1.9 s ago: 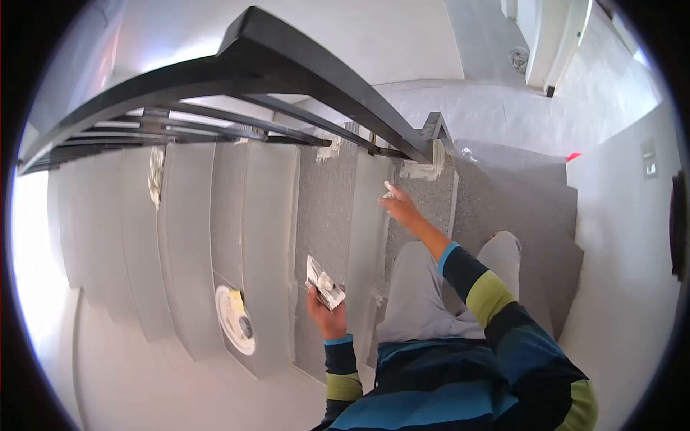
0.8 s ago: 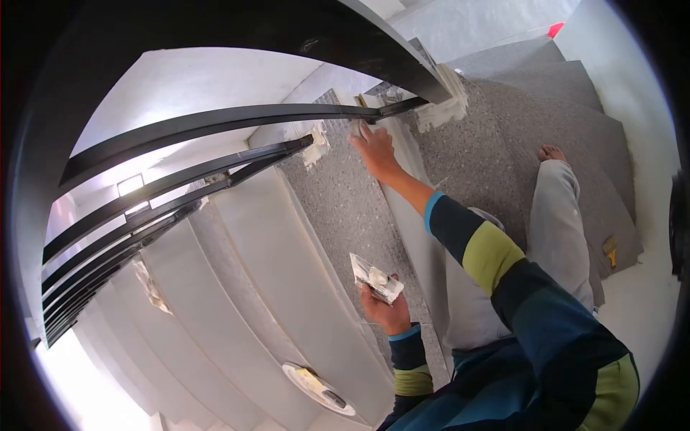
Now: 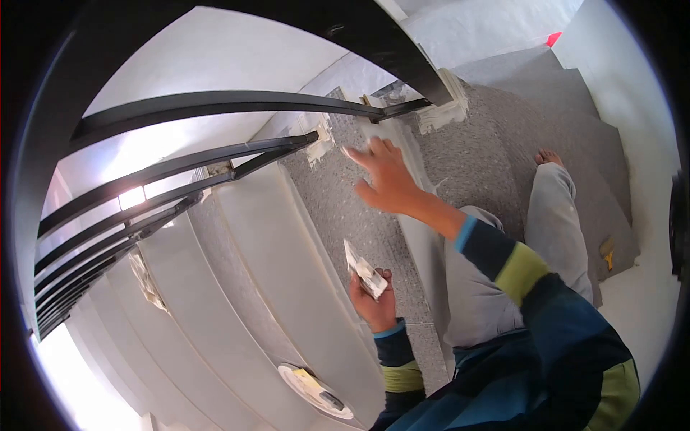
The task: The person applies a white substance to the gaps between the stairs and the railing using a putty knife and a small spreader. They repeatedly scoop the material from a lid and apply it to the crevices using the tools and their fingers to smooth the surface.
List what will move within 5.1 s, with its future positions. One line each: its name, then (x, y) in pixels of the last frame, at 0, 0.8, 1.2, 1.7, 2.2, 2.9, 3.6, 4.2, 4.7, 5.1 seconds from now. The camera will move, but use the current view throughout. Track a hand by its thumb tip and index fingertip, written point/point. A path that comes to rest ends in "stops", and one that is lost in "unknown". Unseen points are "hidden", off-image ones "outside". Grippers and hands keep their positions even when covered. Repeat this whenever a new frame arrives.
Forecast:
metal putty knife: (364, 270) (355, 230) (346, 207) (327, 200) stops
left hand: (352, 274)/(357, 263) (332, 222)/(344, 208) (325, 204)/(335, 190) (311, 202)/(315, 190) stops
right hand: (363, 179)/(349, 145) (410, 213)/(380, 209) (399, 192)/(378, 185) (370, 143)/(363, 117) (365, 140)/(359, 119) (373, 137)/(365, 117) (375, 137)/(363, 118) (368, 138)/(363, 120) (371, 147)/(362, 122) (374, 142)/(363, 125)

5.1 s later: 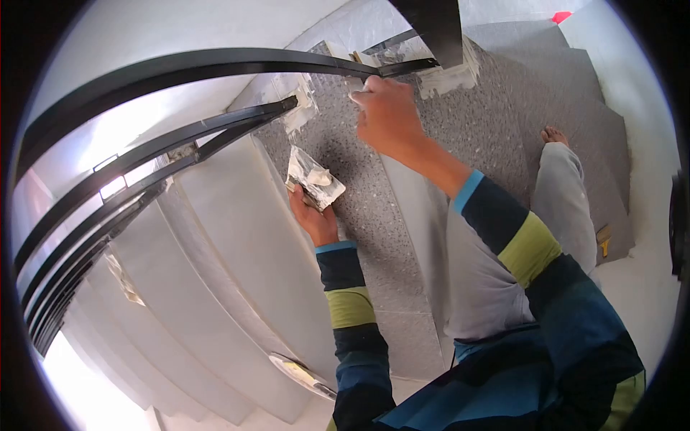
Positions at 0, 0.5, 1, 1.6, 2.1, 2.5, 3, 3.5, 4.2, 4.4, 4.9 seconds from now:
metal putty knife: (314, 179) (310, 180) (310, 179) (311, 179) (338, 298) (363, 324) (366, 341) (361, 334) (372, 313) (374, 309) (371, 303)
yellow plastic spreader: (295, 369) (295, 369) (295, 369) (295, 369) (295, 369) (295, 369) (296, 370) (261, 373) (363, 92) (360, 91) (414, 168)
left hand: (292, 184)/(295, 168) (292, 189)/(289, 173) (292, 189)/(288, 172) (292, 189)/(290, 171) (325, 302)/(326, 285) (355, 330)/(349, 318) (352, 344)/(349, 333) (351, 346)/(346, 332) (356, 324)/(355, 306) (357, 319)/(357, 301) (353, 314)/(351, 293)
right hand: (370, 109)/(356, 88) (362, 101)/(356, 77) (359, 98)/(351, 74) (363, 112)/(357, 85) (389, 294)/(361, 289) (280, 382)/(264, 373) (291, 370)/(279, 360) (272, 385)/(265, 377) (378, 105)/(370, 90) (373, 104)/(363, 89) (428, 176)/(419, 168)

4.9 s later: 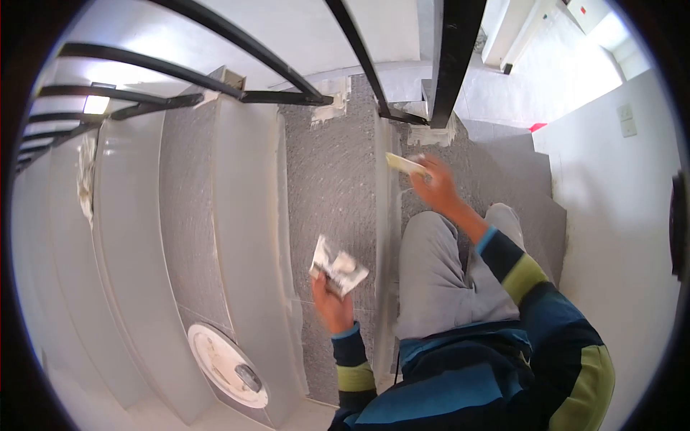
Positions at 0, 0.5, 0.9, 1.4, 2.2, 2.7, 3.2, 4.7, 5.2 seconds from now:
metal putty knife: (337, 267) (357, 261) (357, 282) (358, 284) (333, 276) (338, 286) (318, 273) (303, 249) (303, 249)
yellow plastic spreader: (405, 165) (417, 261) (409, 273) (397, 306) (379, 280) (398, 278) (373, 241) (377, 84) (379, 82)
left hand: (319, 273)/(321, 256) (348, 284)/(341, 262) (340, 285)/(344, 271) (336, 286)/(340, 272) (318, 281)/(323, 270) (316, 286)/(322, 275) (297, 275)/(300, 264) (290, 255)/(292, 254) (289, 256)/(291, 252)
right hand: (415, 169)/(411, 164) (426, 269)/(418, 250) (419, 287)/(410, 270) (421, 298)/(397, 301) (408, 269)/(381, 273) (417, 268)/(389, 271) (407, 226)/(377, 227) (376, 70)/(382, 68) (384, 71)/(385, 64)

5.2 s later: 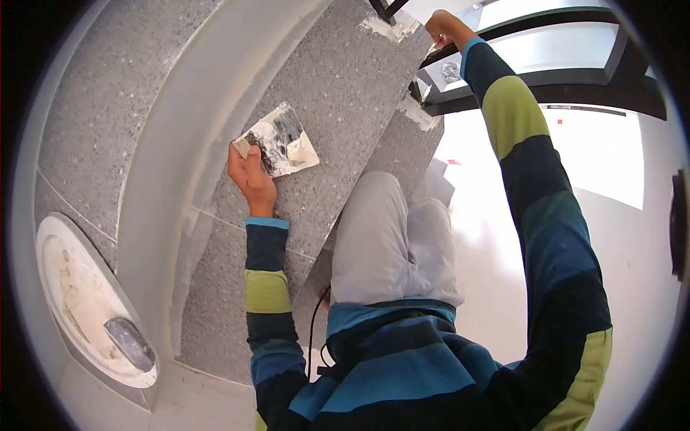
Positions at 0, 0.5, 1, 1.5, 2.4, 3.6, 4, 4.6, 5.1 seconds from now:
metal putty knife: (278, 141) (280, 142) (280, 140) (277, 140) (275, 143) (276, 143) (278, 139) (358, 189) (299, 189)
yellow plastic spreader: (433, 47) (466, 21) (453, 25) (444, 43) (441, 45) (437, 43) (439, 17) (466, 205) (410, 197)
left hand: (253, 142)/(255, 138) (260, 143)/(253, 125) (252, 141)/(253, 139) (252, 141)/(255, 139) (251, 144)/(255, 137) (253, 145)/(257, 139) (255, 142)/(258, 132) (351, 185)/(357, 180) (271, 189)/(278, 170)
right hand: (443, 45)/(447, 41) (469, 13)/(473, 13) (452, 20)/(448, 22) (451, 29)/(449, 30) (440, 19)/(439, 24) (437, 14)/(442, 23) (435, 4)/(442, 4) (458, 217)/(462, 205) (410, 196)/(408, 165)

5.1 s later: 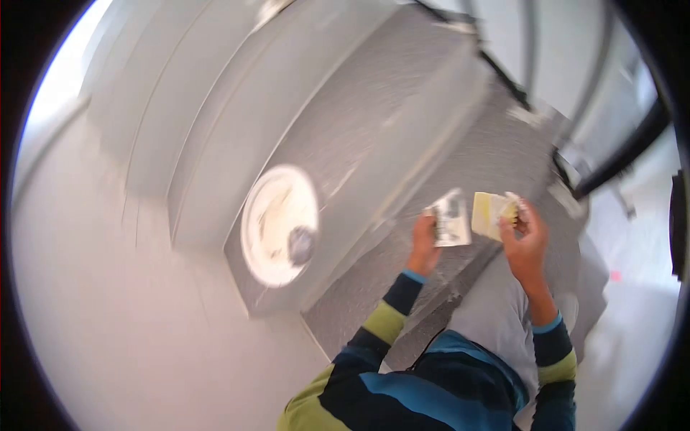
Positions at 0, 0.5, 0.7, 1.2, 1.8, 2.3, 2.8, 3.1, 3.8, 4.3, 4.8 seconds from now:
metal putty knife: (448, 220) (440, 228) (442, 214) (447, 182) (447, 185) (448, 184) (452, 182) (451, 182) (450, 184) (460, 183) (512, 232)
yellow plastic spreader: (494, 215) (300, 227) (302, 217) stops
left hand: (431, 212)/(439, 205) (421, 250)/(426, 237) (426, 221)/(430, 209) (436, 175)/(433, 163) (439, 177)/(430, 165) (436, 177)/(433, 167) (437, 175)/(438, 169) (436, 176)/(437, 169) (435, 179)/(435, 170) (447, 177)/(452, 170) (504, 219)/(515, 218)
right hand: (498, 218)/(497, 197) (303, 207)/(315, 188) (362, 186)/(367, 156) (555, 161)/(559, 147) (554, 163)/(558, 147) (586, 141)/(577, 136) (568, 112)/(572, 122) (567, 111)/(568, 124) (565, 104)/(571, 122) (585, 121)/(584, 126) (545, 259)/(538, 229)

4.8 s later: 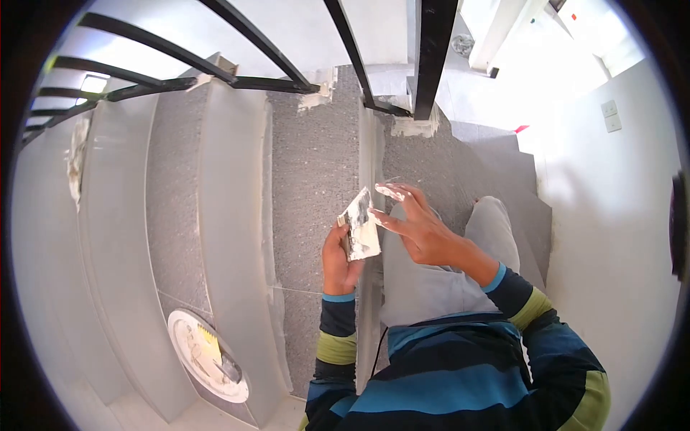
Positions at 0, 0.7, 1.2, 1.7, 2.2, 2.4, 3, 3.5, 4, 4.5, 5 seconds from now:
metal putty knife: (359, 225) (291, 331) (287, 352) (249, 321) (274, 325) (285, 333) (260, 284) (375, 137) (366, 106) (363, 96) (363, 94)
yellow plastic spreader: (208, 345) (208, 345) (208, 343) (310, 290) (304, 299) (277, 317) (198, 327) stops
left hand: (342, 222)/(352, 210) (282, 346)/(273, 333) (280, 367)/(271, 352) (252, 342)/(247, 326) (279, 339)/(268, 329) (285, 337)/(277, 329) (277, 303)/(275, 291) (323, 161)/(316, 154) (297, 152)/(288, 146) stops
right hand: (407, 224)/(371, 212) (247, 312)/(240, 299) (201, 341)/(204, 322) (309, 295)/(304, 279) (303, 305)/(298, 292) (271, 331)/(266, 313) (242, 320)/(232, 274) (377, 151)/(378, 137) (372, 119)/(372, 109) (367, 111)/(369, 101) (365, 108)/(369, 99)

